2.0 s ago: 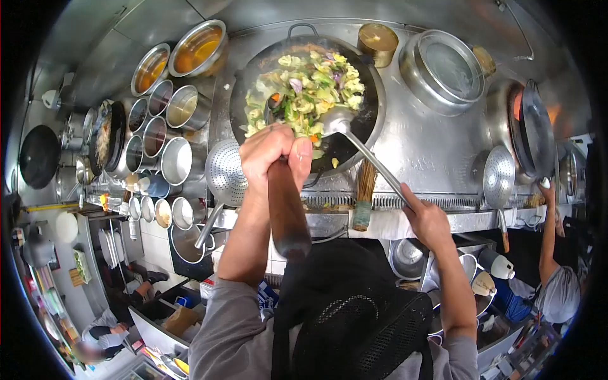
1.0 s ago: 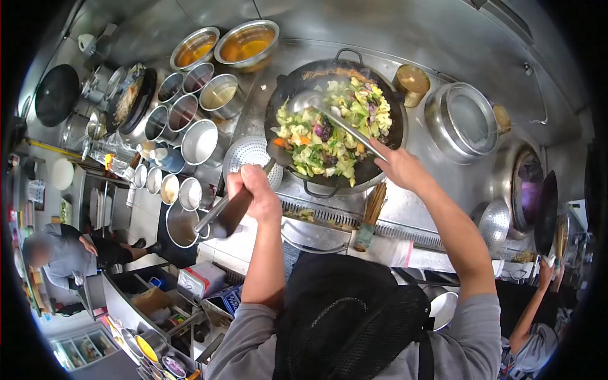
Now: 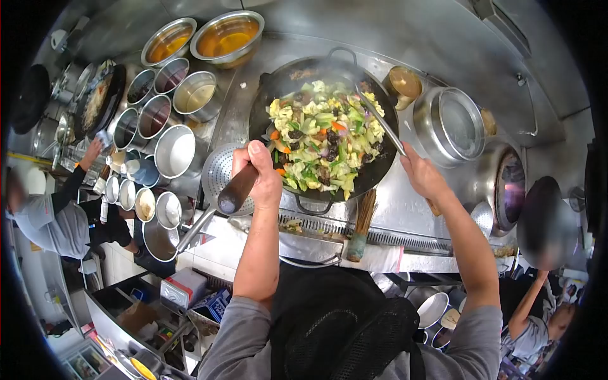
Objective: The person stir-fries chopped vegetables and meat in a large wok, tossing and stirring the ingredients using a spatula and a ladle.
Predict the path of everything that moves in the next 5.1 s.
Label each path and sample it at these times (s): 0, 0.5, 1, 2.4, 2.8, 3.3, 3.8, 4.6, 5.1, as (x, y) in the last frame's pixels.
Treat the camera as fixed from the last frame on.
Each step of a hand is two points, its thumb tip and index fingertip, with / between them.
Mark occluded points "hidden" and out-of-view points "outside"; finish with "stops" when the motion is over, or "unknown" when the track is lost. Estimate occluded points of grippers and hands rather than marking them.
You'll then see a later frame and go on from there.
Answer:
metal spatula with wooden handle: (255, 167) (254, 122) (274, 166) (312, 213) (240, 213) (238, 193) (224, 185) (251, 159) (246, 122)
long steel ladle: (391, 135) (376, 142) (410, 174) (410, 206) (399, 169) (366, 160) (348, 167) (409, 139) (369, 139)
chopped vegetables and meat: (323, 137) (325, 131) (346, 152) (344, 140) (335, 145) (337, 140) (338, 142) (330, 137) (323, 127)
left hand: (254, 143)/(256, 160) (258, 97)/(255, 116) (301, 138)/(283, 155) (343, 200)/(329, 205) (241, 191)/(241, 212) (234, 168)/(238, 185) (217, 161)/(219, 182) (253, 130)/(254, 150) (246, 94)/(245, 116)
right hand: (405, 159)/(408, 143) (393, 165)/(385, 163) (434, 221)/(436, 196) (437, 255)/(438, 231) (422, 218)/(423, 192) (407, 189)/(396, 168) (392, 201)/(380, 181) (429, 191)/(431, 168) (387, 164)/(383, 157)

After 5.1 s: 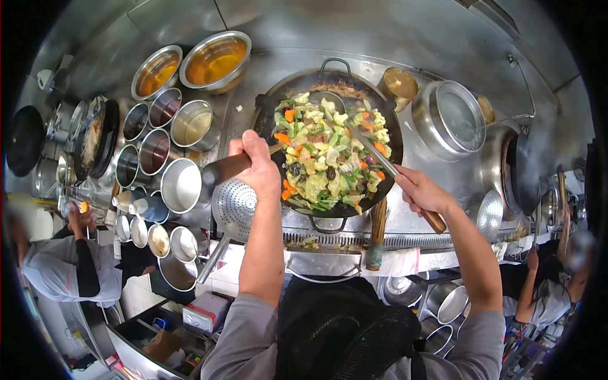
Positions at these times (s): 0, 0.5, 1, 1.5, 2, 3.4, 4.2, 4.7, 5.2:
metal spatula with wooden handle: (253, 160) (254, 185) (305, 217) (313, 197) (349, 230) (247, 153) (281, 198) (301, 224) (315, 216)
long steel ladle: (376, 154) (400, 170) (444, 196) (432, 224) (388, 211) (377, 151) (401, 184) (448, 202) (405, 205)
chopped vegetables and meat: (331, 152) (339, 165) (364, 187) (355, 178) (363, 160) (325, 148) (350, 174) (358, 191) (350, 164)
left hand: (248, 130)/(251, 153) (261, 151)/(261, 178) (340, 195)/(319, 210) (345, 183)/(322, 194) (379, 210)/(358, 221) (245, 128)/(248, 148) (303, 183)/(286, 193) (334, 208)/(317, 216) (352, 200)/(328, 211)
right hand: (397, 178)/(391, 169) (431, 216)/(425, 195) (473, 247)/(474, 221) (468, 264)/(461, 243) (410, 250)/(408, 230) (391, 174)/(390, 162) (429, 245)/(430, 211) (485, 259)/(482, 233) (441, 245)/(429, 227)

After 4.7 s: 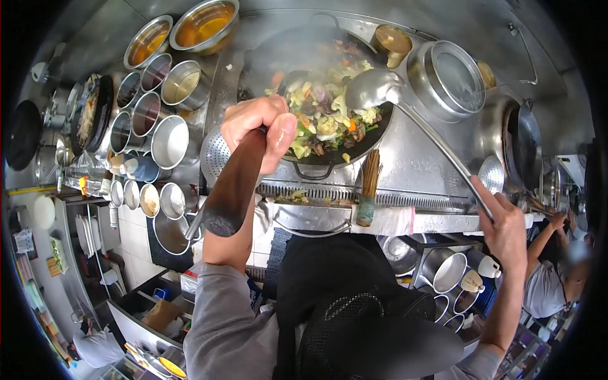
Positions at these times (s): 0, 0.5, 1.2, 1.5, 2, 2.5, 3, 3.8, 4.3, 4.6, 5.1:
metal spatula with wooden handle: (257, 138) (271, 136) (215, 152) (176, 174) (185, 155) (203, 126) (221, 128) (214, 113) (198, 122) (200, 107) (238, 97)
long steel ladle: (437, 141) (395, 152) (426, 140) (366, 120) (356, 123) (357, 133) (414, 118) (418, 191) (388, 149) (403, 147) (354, 151)
chopped vegetables and meat: (325, 110) (326, 98) (320, 105) (317, 107) (323, 100) (329, 102) (322, 103) (312, 103) (301, 104) (307, 101) (326, 106)
left hand: (290, 118)/(276, 132) (312, 112)/(289, 127) (238, 126)/(233, 147) (165, 148)/(183, 183) (179, 124)/(194, 156) (210, 88)/(215, 121) (231, 97)/(232, 123) (215, 84)/(215, 106) (188, 99)/(192, 118) (184, 79)/(187, 102) (268, 64)/(249, 92)
right hand: (483, 212)/(478, 177) (436, 198)/(421, 176) (460, 199)/(456, 170) (404, 167)/(394, 138) (413, 150)/(390, 132) (416, 165)/(394, 147) (468, 143)/(449, 129) (463, 245)/(460, 214) (411, 216)/(417, 187) (411, 217)/(423, 188) (380, 215)/(385, 188)

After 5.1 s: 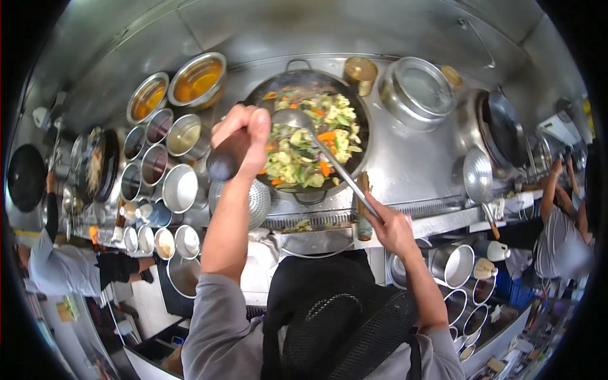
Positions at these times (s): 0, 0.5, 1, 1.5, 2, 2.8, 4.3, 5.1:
metal spatula with wooden handle: (241, 139) (425, 222) (406, 214) stops
long steel ladle: (338, 169) (476, 187) (440, 178) (323, 127) (356, 153) (419, 170) (385, 149) (333, 159)
white cloth: (261, 243) (261, 243) (261, 243) (265, 244) (274, 234) (291, 216) (311, 207) (312, 206)
chopped vegetables and meat: (310, 139) (319, 143) (319, 143) (291, 143) (325, 138) (349, 166) (295, 142) (285, 145)
left hand: (263, 109)/(252, 130) (434, 252)/(435, 248) (403, 244)/(413, 238) (266, 244)/(248, 237) (287, 202)/(284, 196) (279, 203)/(294, 199) (306, 194)/(309, 194) (307, 191)/(310, 191)
right hand: (371, 218)/(369, 194) (466, 241)/(475, 223) (447, 226)/(450, 206) (344, 145)/(340, 128) (396, 180)/(378, 164) (457, 197)/(434, 177) (410, 190)/(408, 166) (346, 195)/(350, 169)

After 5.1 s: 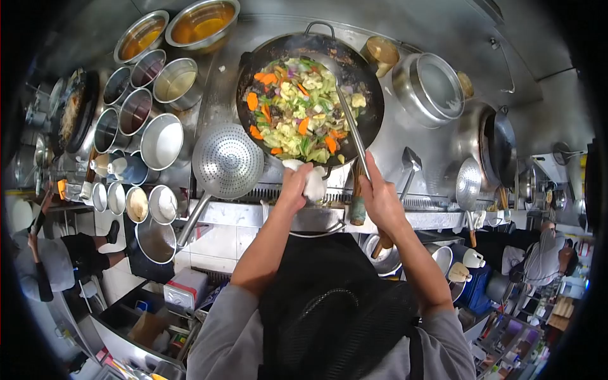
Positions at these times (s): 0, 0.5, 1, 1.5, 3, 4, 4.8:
long steel ladle: (355, 138) (378, 131) (384, 166) (392, 198) (352, 125) (401, 186) (394, 202)
large black wok: (310, 101) (310, 105) (310, 102) (314, 110) (308, 98) (308, 101) (311, 114)
white cloth: (313, 182) (311, 182) (312, 181) (321, 199) (309, 182) (313, 182) (322, 202)
chopped vegetables and meat: (302, 110) (302, 111) (303, 111) (313, 125) (304, 112) (303, 109) (310, 120)
left hand: (311, 165)/(313, 165) (308, 164)/(312, 164) (309, 165)/(311, 165) (315, 178)/(321, 180) (306, 166)/(303, 162) (307, 168)/(298, 158) (314, 184)/(318, 189)
right hand: (363, 180)/(372, 153) (398, 203)/(405, 170) (396, 218)/(405, 196) (416, 247)/(416, 221) (382, 168)/(379, 140) (434, 234)/(428, 208) (426, 248)/(423, 226)

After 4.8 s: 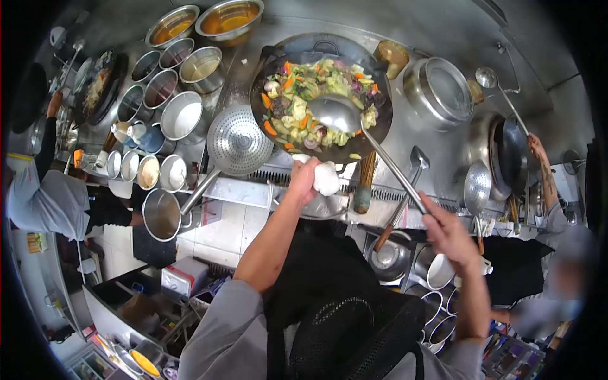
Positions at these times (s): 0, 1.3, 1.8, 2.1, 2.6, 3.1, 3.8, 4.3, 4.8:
long steel ladle: (393, 171) (353, 91) (375, 138) (361, 98) (370, 108) (384, 92) (361, 86) (374, 87) (370, 87)
large black wok: (321, 99) (321, 87) (321, 94) (320, 92) (321, 91) stops
white cloth: (325, 178) (317, 158) (318, 158) (318, 160) (318, 158) (310, 158) (242, 181) stops
left hand: (318, 160)/(322, 165) (317, 146)/(317, 144) (313, 143)/(313, 141) (315, 146)/(313, 143) (314, 146)/(309, 143) (301, 145)/(299, 149) (247, 191)/(234, 178) (236, 192)/(216, 178) (235, 172)/(222, 158)
right hand: (427, 221)/(423, 198) (368, 115)/(367, 107) (401, 181)/(397, 156) (380, 135)/(378, 111) (413, 140)/(399, 121) (401, 127)/(399, 113) (374, 103)/(372, 98) (388, 110)/(386, 104) (380, 122)/(385, 105)

